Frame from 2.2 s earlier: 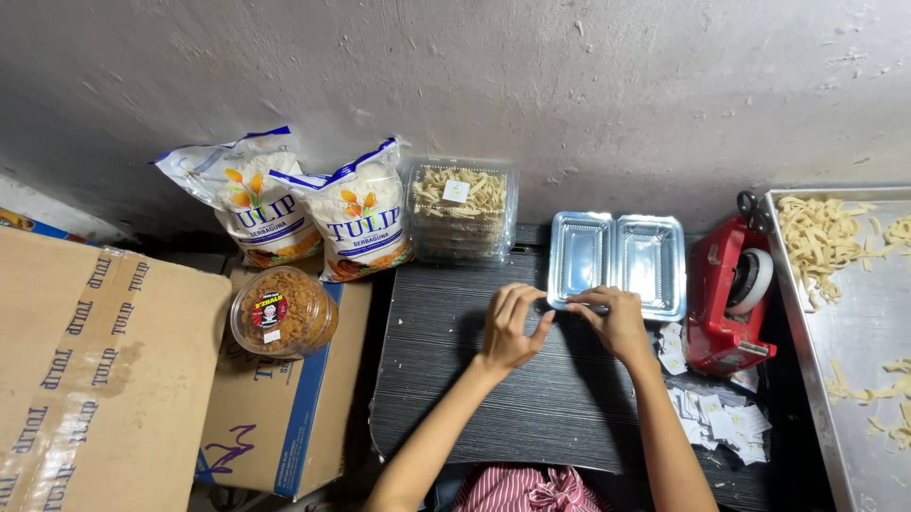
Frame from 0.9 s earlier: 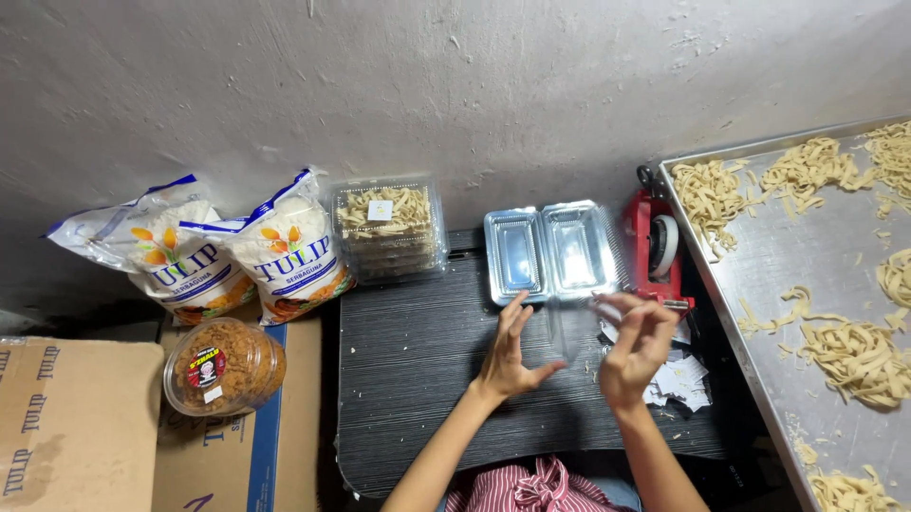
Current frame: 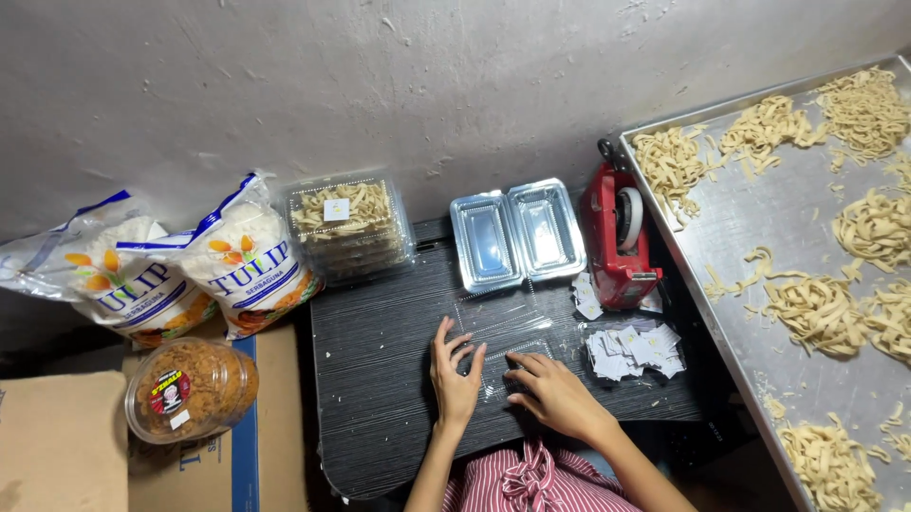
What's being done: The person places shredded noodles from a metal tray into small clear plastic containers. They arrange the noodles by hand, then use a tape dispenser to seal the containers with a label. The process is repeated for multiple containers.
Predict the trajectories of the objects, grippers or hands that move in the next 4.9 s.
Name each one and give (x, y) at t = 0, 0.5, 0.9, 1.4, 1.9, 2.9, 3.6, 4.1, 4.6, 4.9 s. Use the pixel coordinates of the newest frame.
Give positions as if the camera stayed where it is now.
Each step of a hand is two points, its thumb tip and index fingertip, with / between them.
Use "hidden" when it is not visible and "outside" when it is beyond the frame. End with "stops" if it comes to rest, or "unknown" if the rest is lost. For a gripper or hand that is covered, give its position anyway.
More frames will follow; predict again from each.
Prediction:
pile of flat noodles: (669, 166) (669, 166) (669, 166) (669, 166) (669, 166) (669, 166) (678, 158) (671, 168) (718, 221) (731, 219)
left hand: (483, 347)/(447, 319) (496, 347)/(487, 324) (498, 332)/(491, 317) (685, 342)/(684, 308) (740, 325)/(746, 285) (741, 307)/(733, 279) (738, 306)/(732, 278) (720, 298)/(721, 281) (730, 310)/(729, 279) (760, 293)/(764, 253)
right hand: (511, 401)/(507, 376) (514, 401)/(514, 368) (584, 290)/(587, 263) (823, 71)/(842, 65) (878, 81)/outside (875, 71)/(883, 66) (685, 161)/(688, 127) (671, 191)/(661, 150) (743, 242)/(731, 205) (782, 289)/(784, 261)

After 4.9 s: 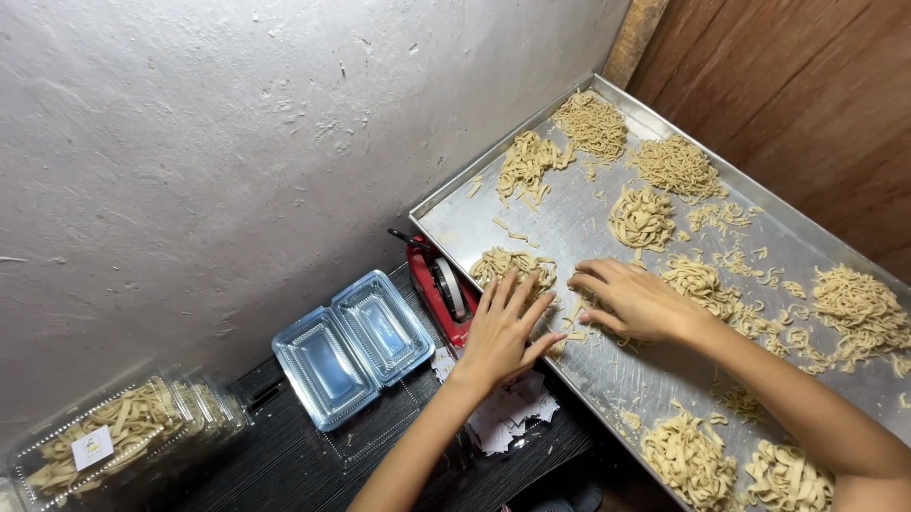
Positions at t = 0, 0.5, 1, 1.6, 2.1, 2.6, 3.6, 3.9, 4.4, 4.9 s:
short noodle strand: hidden hidden (518, 261) (543, 254) (491, 335) (348, 466) (396, 486) stops
left hand: (563, 337)/(553, 295) (528, 287)/(522, 285) (500, 284)/(511, 271) (548, 276)/(547, 248) (490, 347)/(485, 337) (352, 480)/(344, 486) (388, 505)/(383, 484) (389, 501)/(378, 475) (380, 505)/(360, 478) (389, 499)/(379, 479)
right hand: (583, 318)/(577, 288) (606, 338)/(599, 316) (535, 276)/(532, 264) (546, 262)/(545, 235) (498, 339)/(488, 321) (369, 457)/(282, 453) (410, 485)/(398, 473) (404, 509)/(380, 473) (400, 488)/(397, 489) (396, 493)/(396, 493)

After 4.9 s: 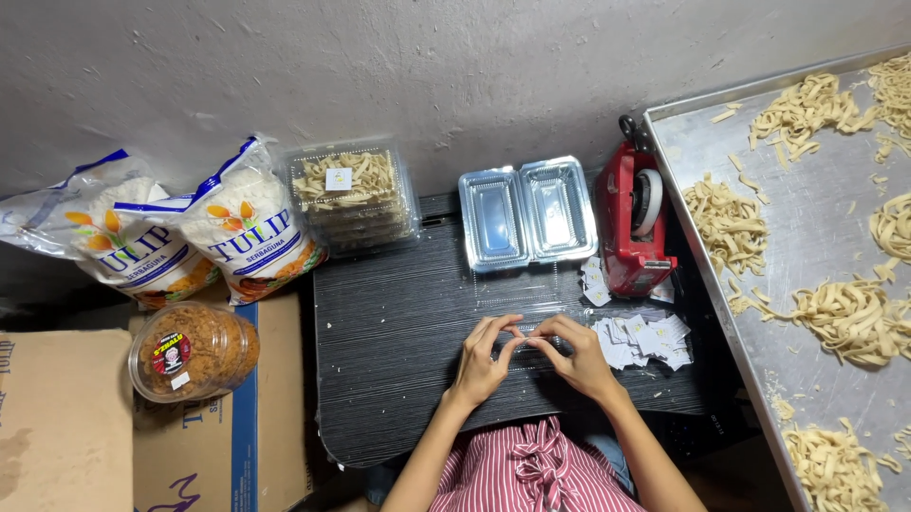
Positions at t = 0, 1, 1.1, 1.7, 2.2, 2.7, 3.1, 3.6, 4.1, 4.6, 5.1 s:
long noodle strand: hidden (768, 195) (782, 187) (572, 291) (540, 314) (537, 325) (539, 328) stops
left hand: (522, 339)/(522, 319) (519, 334)/(516, 331) (514, 332)/(513, 329) (568, 326)/(560, 297) (541, 323)/(544, 309) (542, 327)/(540, 323) (544, 332)/(542, 330) (541, 333)/(541, 324) (536, 340)/(534, 343) stops
right hand: (530, 338)/(530, 338) (778, 207)/(778, 211) (795, 202)/(802, 202) (563, 305)/(571, 295) (570, 305)/(574, 289) (563, 325)/(566, 304) (553, 329)/(565, 313) (546, 337)/(549, 331) (540, 343)/(538, 335) (549, 342)/(551, 341) (542, 342)/(544, 341)

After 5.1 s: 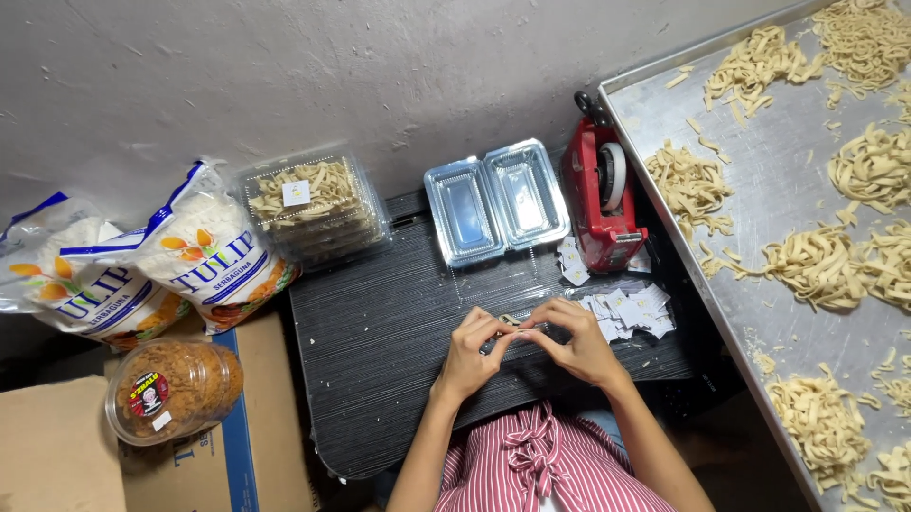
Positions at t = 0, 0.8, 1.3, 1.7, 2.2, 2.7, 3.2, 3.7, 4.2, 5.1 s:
long noodle strand: (514, 326) (515, 323) (515, 324) (515, 324) (513, 326) (517, 320) (512, 325) (497, 322) stops
left hand: (516, 334)/(516, 333) (514, 327)/(516, 327) (510, 330)/(514, 330) (514, 330)/(514, 330) (513, 333)/(514, 337) (508, 328)/(513, 327) (512, 331)/(512, 327) (490, 319)/(494, 317) (497, 329)/(487, 319) (480, 326)/(482, 312)
right hand: (520, 333)/(522, 331) (522, 327)/(523, 325) (520, 329)/(518, 327) (517, 331)/(521, 331) (515, 335)/(517, 331) (526, 321)/(525, 321) (519, 325)/(522, 326) (504, 344)/(499, 322) (500, 339)/(508, 333) (501, 335)/(498, 325)

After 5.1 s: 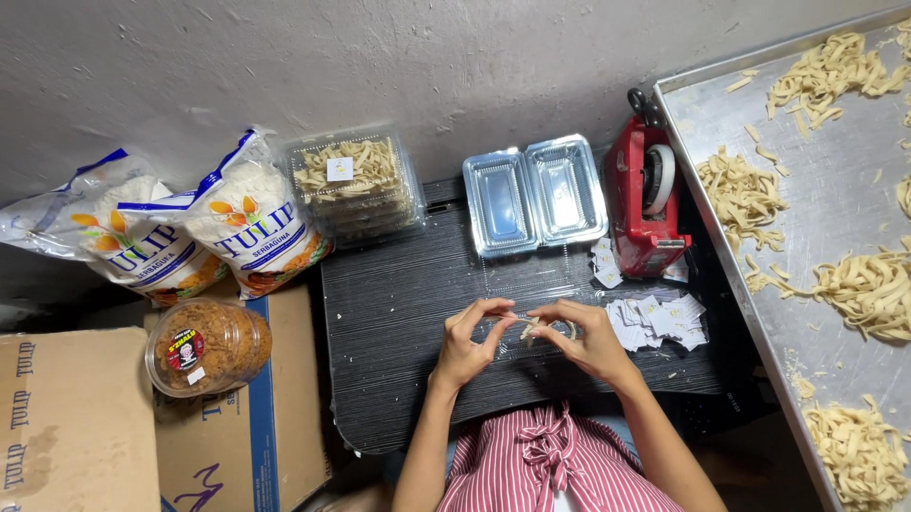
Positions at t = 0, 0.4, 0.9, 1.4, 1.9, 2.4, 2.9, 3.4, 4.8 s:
long noodle strand: (525, 321) (535, 328) (532, 326) (530, 326) (534, 329) (532, 329) (539, 331) (547, 334) (553, 340)
left hand: (512, 318)/(515, 305) (531, 332)/(536, 321) (528, 324)/(530, 322) (522, 322)/(524, 322) (529, 330)/(530, 324) (531, 332)/(531, 325) (520, 324)/(522, 324) (537, 332)/(536, 336) (556, 336)/(558, 309)
right hand: (532, 329)/(530, 320) (534, 331)/(538, 332) (539, 327)/(542, 326) (541, 325)/(539, 321) (541, 328)/(537, 329) (538, 332)/(536, 332) (549, 328)/(550, 329) (550, 330)/(546, 324) (641, 281)/(634, 276)

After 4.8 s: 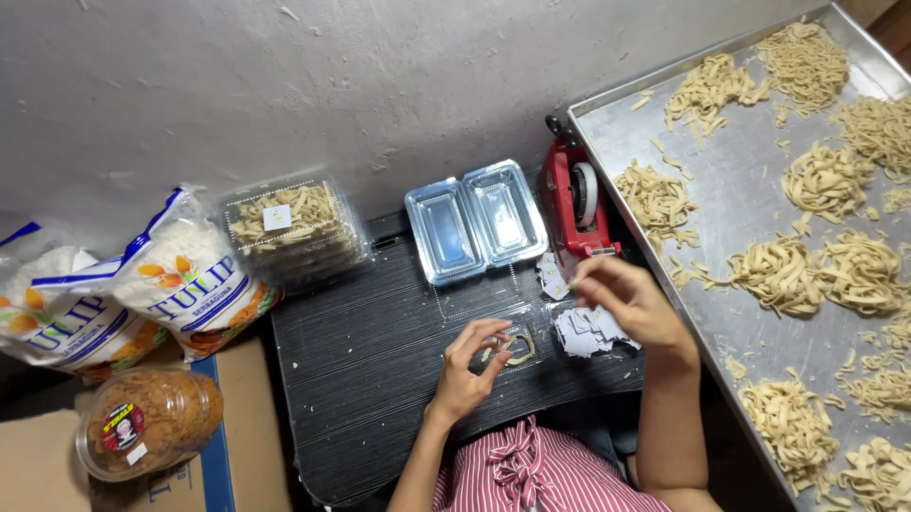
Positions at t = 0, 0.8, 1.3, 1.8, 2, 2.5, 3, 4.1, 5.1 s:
flat noodle strand: (574, 283) (496, 341) (493, 338) (496, 341) (498, 338) (500, 339) (503, 341) (497, 344) (504, 349)
left hand: (511, 352)/(511, 325) (489, 346)/(489, 337) (481, 341)/(486, 332) (486, 344)/(488, 341) (486, 349)/(486, 344) (488, 350)/(485, 344) (495, 356)/(490, 356) (489, 344)/(489, 346) (495, 357)/(495, 356)
right hand: (580, 288)/(573, 285) (503, 347)/(500, 339) (500, 341)/(499, 339) (500, 334)/(499, 336) (505, 329)/(504, 331) (506, 327)/(505, 329) (511, 321)/(511, 323) (499, 337)/(497, 339) (606, 258)/(610, 261)

